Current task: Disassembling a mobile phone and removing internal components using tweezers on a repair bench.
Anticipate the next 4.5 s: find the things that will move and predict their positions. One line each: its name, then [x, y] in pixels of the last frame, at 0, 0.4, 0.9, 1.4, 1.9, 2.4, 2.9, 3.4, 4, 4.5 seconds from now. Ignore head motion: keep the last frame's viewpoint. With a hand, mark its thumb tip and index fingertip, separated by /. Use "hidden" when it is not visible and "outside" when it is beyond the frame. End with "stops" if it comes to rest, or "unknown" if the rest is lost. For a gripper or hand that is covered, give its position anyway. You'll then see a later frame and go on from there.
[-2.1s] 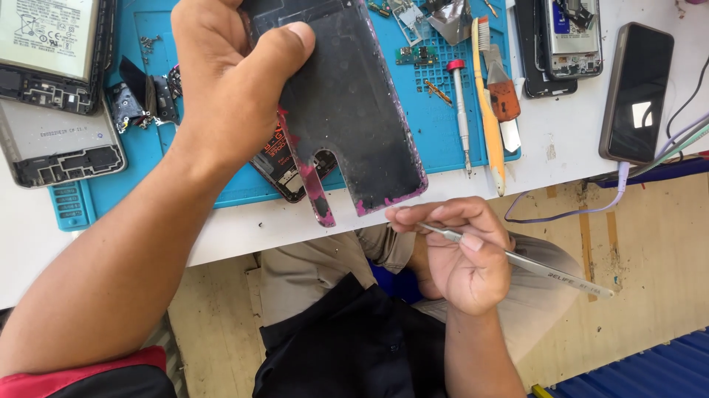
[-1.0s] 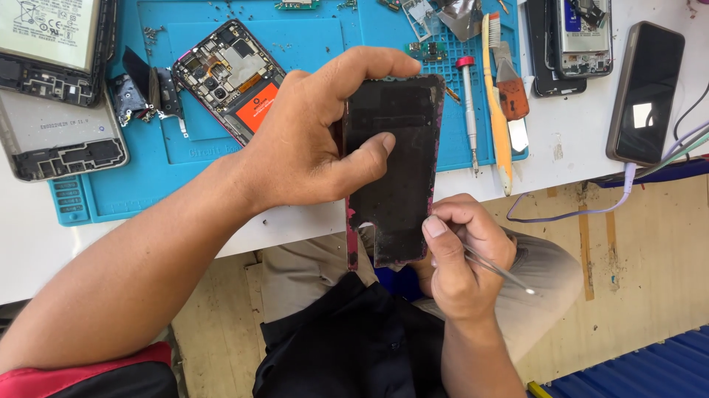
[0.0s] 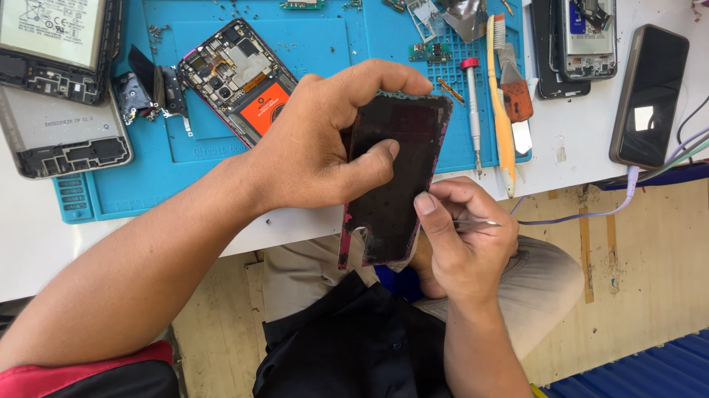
black phone back cover with pink edges: [394, 179] [393, 190] [375, 147] [373, 144] [371, 147] [377, 139] [377, 145] [372, 149] [370, 151] [372, 159]
metal tweezers: [471, 223] [463, 226] [514, 198] [552, 221] [509, 224] [517, 214] [474, 203] [456, 212] [440, 208] [458, 217]
left hand: [389, 149]/[421, 94] [393, 158]/[427, 110] [365, 104]/[375, 52] [374, 102]/[360, 51] [372, 101]/[352, 56] [368, 101]/[354, 52] [372, 107]/[355, 64] [370, 109]/[347, 77] [371, 110]/[350, 78] [376, 118]/[354, 77]
right hand: [424, 197]/[430, 194] [429, 199]/[424, 206] [460, 205]/[448, 203] [542, 219]/[490, 197] [473, 195]/[481, 180] [499, 202]/[513, 198] [437, 172]/[448, 173] [423, 180]/[435, 186] [413, 172]/[423, 180] [427, 185]/[441, 191]

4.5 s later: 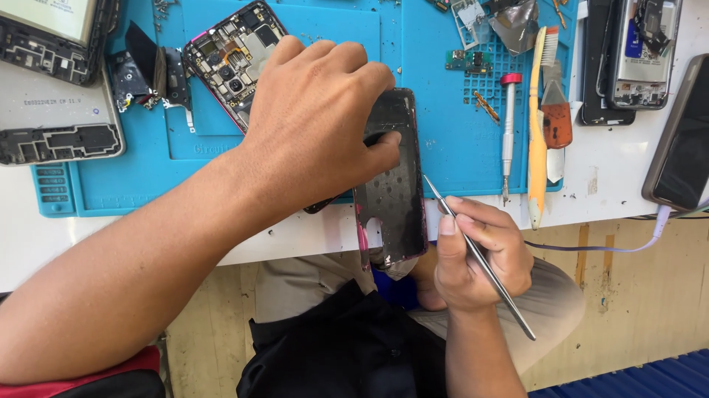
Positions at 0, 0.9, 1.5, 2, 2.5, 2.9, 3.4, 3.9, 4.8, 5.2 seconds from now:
black phone back cover with pink edges: [390, 179] [387, 178] [390, 180] [388, 181] [388, 180] [388, 179] [388, 180] [390, 182] [392, 188] [404, 191]
metal tweezers: [480, 258] [465, 260] [475, 268] [462, 252] [480, 264] [464, 244] [478, 265] [473, 244] [545, 286] [549, 293]
left hand: [400, 134]/[381, 86] [397, 135]/[367, 101] [399, 137]/[378, 83] [394, 133]/[364, 99] [399, 137]/[374, 84] [398, 134]/[374, 89] [399, 137]/[369, 89] [399, 139]/[373, 88] [403, 115]/[400, 90] [416, 82]/[415, 98]
right hand: [449, 218]/[463, 225] [439, 218]/[449, 227] [447, 229]/[458, 233] [438, 217]/[447, 218] [446, 221]/[459, 229] [435, 202]/[449, 209] [446, 223]/[457, 228] [439, 205]/[454, 202] [495, 232]/[497, 201] [505, 244]/[486, 210]

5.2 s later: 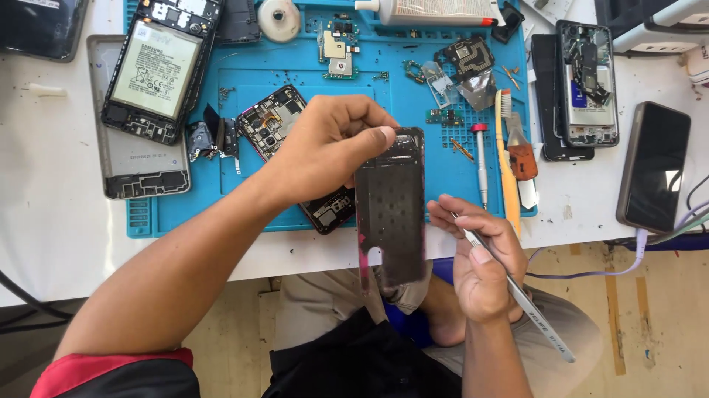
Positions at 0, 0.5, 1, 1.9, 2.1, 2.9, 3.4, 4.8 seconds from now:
black phone back cover with pink edges: [390, 208] [306, 26] [107, 42] [118, 75] stops
metal tweezers: [513, 287] [515, 288] [514, 287] [506, 291] [501, 291] [515, 305] [514, 304] [577, 205]
small copper-colored flex cable: [462, 150] [462, 150] [462, 150] [462, 150] [462, 150] [462, 150] [462, 150] [476, 160]
left hand: [391, 131]/[393, 142] [227, 64]/[240, 36] [75, 119]/[93, 120] [251, 192]/[236, 159] [248, 194]/[233, 158] [291, 190]/[281, 155] [335, 197]/[335, 175] [448, 156]/[440, 171]
right hand: [475, 249]/[459, 224] [487, 254]/[465, 236] [485, 251]/[466, 235] [476, 256]/[461, 235] [474, 259]/[458, 238] [483, 265]/[457, 247] [484, 269]/[459, 252] [558, 243]/[594, 206]

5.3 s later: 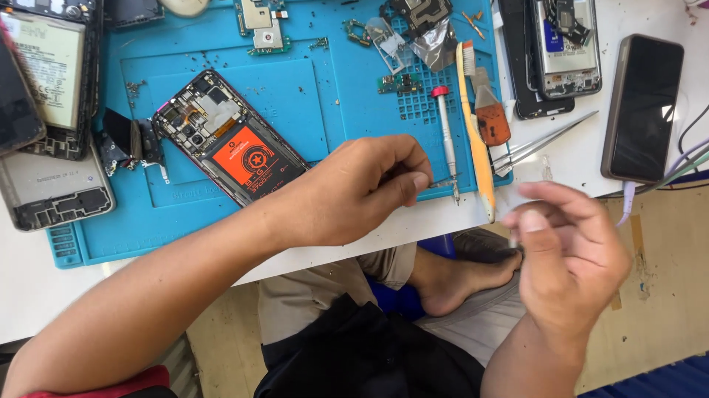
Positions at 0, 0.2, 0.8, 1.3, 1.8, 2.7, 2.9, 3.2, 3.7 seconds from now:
small copper-colored flex cable: [442, 182] [443, 198] [443, 207] [435, 208] [420, 221] [443, 185] [437, 176] [433, 166] [432, 159]
left hand: [419, 179]/[413, 193] [427, 192]/[423, 207] [431, 203]/[426, 221] [419, 219]/[410, 225] [374, 118]/[386, 127] [432, 181]/[429, 186] [433, 186]/[437, 178] [428, 175]/[430, 167] [425, 169]/[425, 174]
right hand: [526, 211]/[536, 187] [467, 212]/[472, 182] [454, 209]/[458, 199] [441, 214]/[443, 198] [437, 221]/[441, 214] [452, 200]/[461, 203] [445, 191]/[454, 194] [431, 185]/[444, 189] [434, 189]/[434, 186]

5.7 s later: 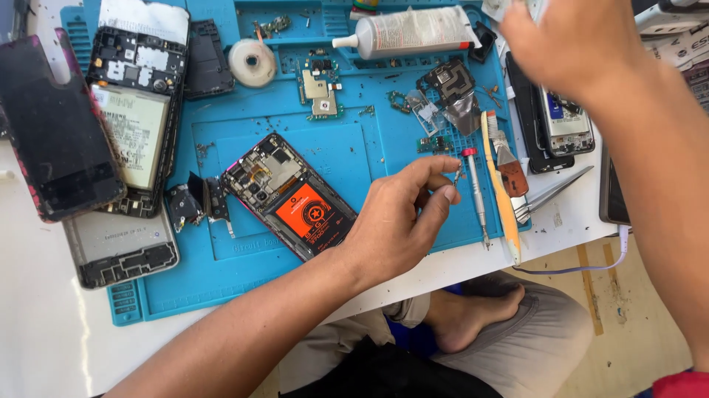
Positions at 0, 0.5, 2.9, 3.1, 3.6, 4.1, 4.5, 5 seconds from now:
left hand: [450, 191]/[459, 164] [439, 180]/[458, 156] [447, 180]/[455, 183] [444, 175]/[450, 182] [439, 173]/[449, 181] [440, 175]/[455, 180] [440, 171]/[450, 181] [435, 175]/[442, 184]

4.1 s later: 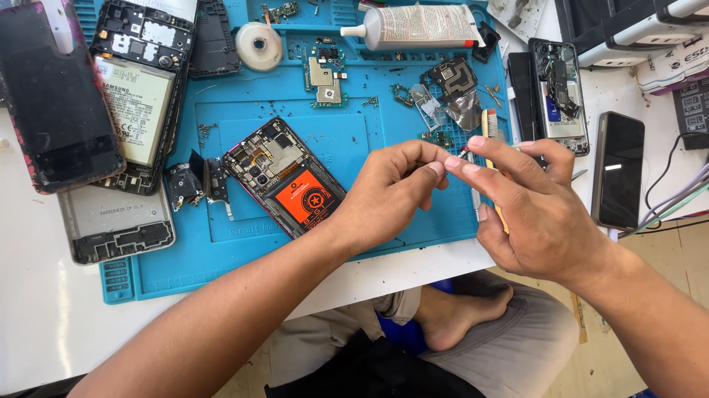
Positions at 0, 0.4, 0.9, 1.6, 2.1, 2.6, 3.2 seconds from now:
small copper-colored flex cable: [448, 164] [453, 159] [446, 165] [463, 180] [471, 179] [471, 184] [469, 191]
left hand: [440, 165]/[454, 171] [440, 161]/[449, 171] [435, 165]/[442, 174] [454, 173]/[451, 193] [458, 182]/[467, 188] [461, 179]/[462, 189] [456, 185]/[460, 192]
right hand: [490, 197]/[467, 171] [483, 212]/[458, 184] [468, 220]/[437, 200] [478, 186]/[467, 172] [483, 189]/[478, 177] [484, 195]/[478, 186] [482, 202]/[478, 191]

